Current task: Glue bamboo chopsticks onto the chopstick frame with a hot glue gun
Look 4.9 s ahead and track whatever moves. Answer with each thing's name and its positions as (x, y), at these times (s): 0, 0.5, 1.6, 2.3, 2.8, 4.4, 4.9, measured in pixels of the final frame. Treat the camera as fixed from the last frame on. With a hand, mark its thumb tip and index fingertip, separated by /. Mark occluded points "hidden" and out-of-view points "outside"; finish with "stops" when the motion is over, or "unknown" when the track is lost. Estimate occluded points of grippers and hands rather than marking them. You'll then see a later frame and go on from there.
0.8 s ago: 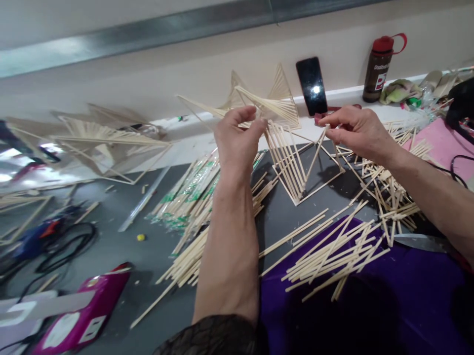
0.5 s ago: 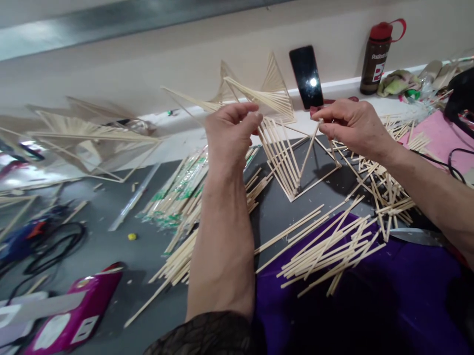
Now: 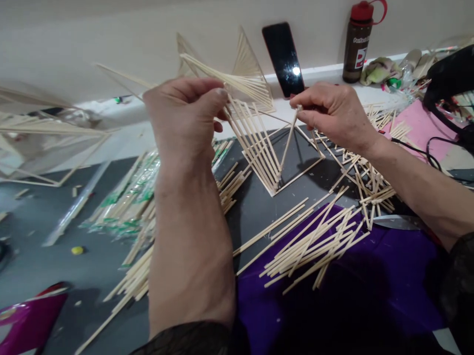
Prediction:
bamboo chopstick frame with a partial fan of sticks: (271, 149) (272, 148) (270, 147) (270, 149) (265, 153) (267, 156) (257, 160)
left hand: (225, 101)/(224, 86) (227, 101)/(226, 90) (228, 98)/(234, 96) (232, 99)/(239, 95) (232, 95)/(238, 93) (236, 93)/(231, 90) unknown
right hand: (300, 114)/(285, 110) (325, 141)/(321, 144) (328, 152)/(325, 156) (328, 159)/(331, 160) (324, 170)/(325, 169) (422, 34)/(419, 45) (343, 101)/(346, 107)

